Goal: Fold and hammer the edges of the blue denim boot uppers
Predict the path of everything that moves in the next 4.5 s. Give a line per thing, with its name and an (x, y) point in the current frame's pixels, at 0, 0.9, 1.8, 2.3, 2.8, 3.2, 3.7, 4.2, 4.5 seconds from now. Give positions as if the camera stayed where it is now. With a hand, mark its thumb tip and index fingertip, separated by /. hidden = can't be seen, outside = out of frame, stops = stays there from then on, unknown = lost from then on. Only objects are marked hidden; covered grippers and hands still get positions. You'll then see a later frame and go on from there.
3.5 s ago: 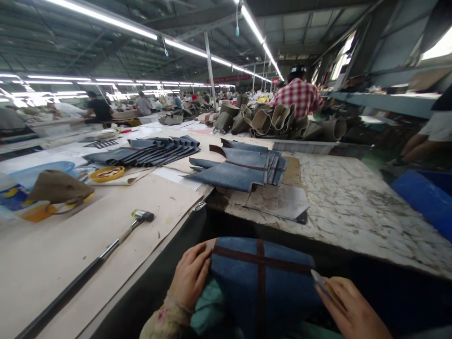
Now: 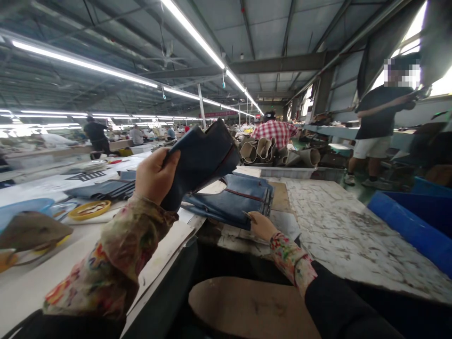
blue denim boot upper with brown strips: (201, 158) (259, 201) (258, 337) outside (258, 315) (256, 313) (257, 312) (254, 310) (255, 309)
blue denim boot upper with brown strips: (226, 207) hidden (233, 216) stops
small grey scraper tool: (248, 217) hidden (334, 293) (338, 338) outside outside (345, 338) (308, 317) (289, 312)
left hand: (176, 154)/(175, 161) (165, 216)/(168, 208) (200, 315)/(199, 298) (254, 311)/(265, 294) (273, 332)/(284, 310) (285, 330)/(290, 313) outside/(318, 317) (299, 336)/(300, 315) (281, 330)/(287, 313)

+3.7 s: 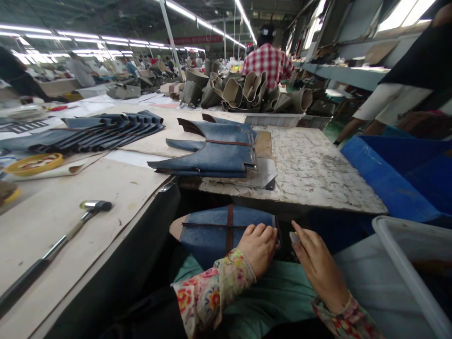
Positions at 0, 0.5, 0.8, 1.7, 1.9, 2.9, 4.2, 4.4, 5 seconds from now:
blue denim boot upper with brown strips: (227, 234) (225, 232) (226, 232) (225, 240) (226, 241) (227, 234) (222, 240) stops
small grey scraper tool: (295, 241) (270, 232) (256, 230) (234, 229) (233, 232) (231, 232) (207, 227) (196, 227) (202, 232)
left hand: (278, 246)/(278, 230) (260, 244)/(264, 231) (247, 241)/(254, 231) (217, 249)/(223, 232) (217, 244)/(222, 228) (223, 244)/(230, 236) (199, 242)/(206, 228) (188, 240)/(194, 227) (185, 242)/(188, 228)
right hand: (293, 246)/(290, 225) (274, 239)/(267, 228) (259, 238)/(252, 229) (239, 236)/(233, 228) (238, 238)/(232, 233) (235, 236)/(227, 233) (211, 234)/(203, 230) (198, 232)/(192, 230) (206, 237)/(199, 234)

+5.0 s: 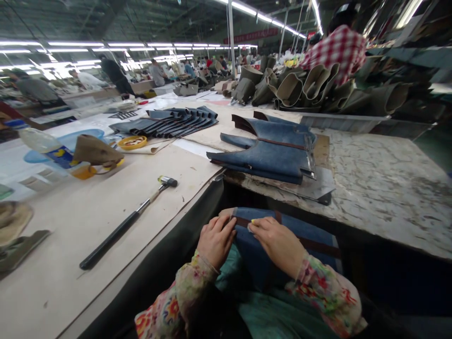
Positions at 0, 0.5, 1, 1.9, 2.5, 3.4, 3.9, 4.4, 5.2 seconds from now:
blue denim boot upper with brown strips: (270, 245) (278, 248) (279, 249) (281, 248) (281, 247) (280, 241) (281, 244) (278, 247) (278, 249)
black-handled mallet: (136, 214) (139, 212) (195, 240) (239, 267) (245, 268) (282, 269) (269, 266) (203, 261) (139, 215)
small grey scraper tool: (251, 228) (294, 246) (300, 251) (306, 259) (310, 267) (311, 272) (312, 274) (310, 273) (298, 264)
left hand: (234, 232)/(237, 220) (138, 220)/(128, 210) (195, 246)/(192, 254) (236, 275)/(231, 282) (242, 276)/(237, 283) (282, 275)/(274, 281) (267, 273)/(258, 281) (204, 271)/(203, 279) (141, 227)/(136, 231)
right hand: (256, 235)/(248, 229) (300, 258)/(290, 244) (308, 263)/(297, 249) (315, 273)/(302, 256) (320, 283)/(307, 262) (322, 289)/(309, 267) (320, 291)/(309, 268) (318, 299)/(308, 272) (304, 272)/(295, 250)

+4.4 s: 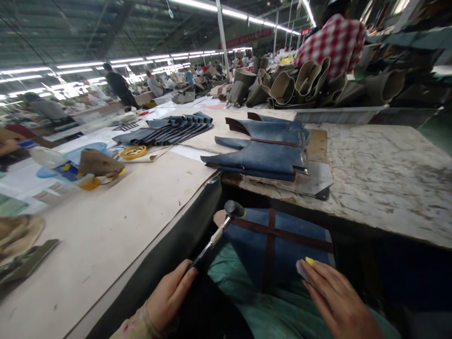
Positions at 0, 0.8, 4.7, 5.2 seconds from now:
black-handled mallet: (196, 261) (137, 220) (150, 199) (150, 199)
small grey scraper tool: (302, 268) (288, 260) hidden hidden
left hand: (197, 271)/(198, 279) (138, 232)/(135, 236) (255, 183)/(260, 171) (266, 164)/(268, 160)
right hand: (309, 295)/(300, 268) (295, 268)/(286, 247) unknown

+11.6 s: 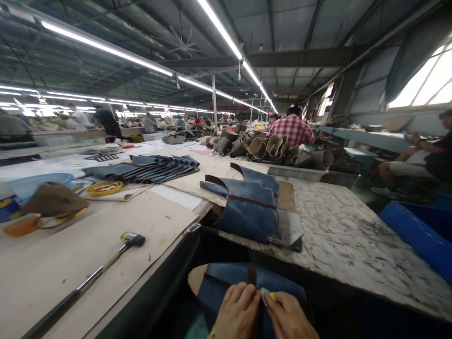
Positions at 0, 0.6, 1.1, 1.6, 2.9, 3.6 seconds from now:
blue denim boot upper with brown strips: (251, 292) (252, 313) (252, 313) (253, 304) (243, 312) (247, 310)
small grey scraper tool: (266, 296) (263, 299) (262, 300) (258, 298) (231, 285) (207, 279)
left hand: (260, 309)/(264, 293) (241, 311)/(246, 289) (243, 308)/(250, 294) (248, 313)/(255, 298) (221, 304)/(230, 287) (198, 292)/(204, 279)
right hand: (270, 311)/(260, 296) (269, 315)/(261, 298) (266, 307)/(258, 299) (265, 309)/(254, 299) (237, 296)/(228, 289) (211, 290)/(202, 282)

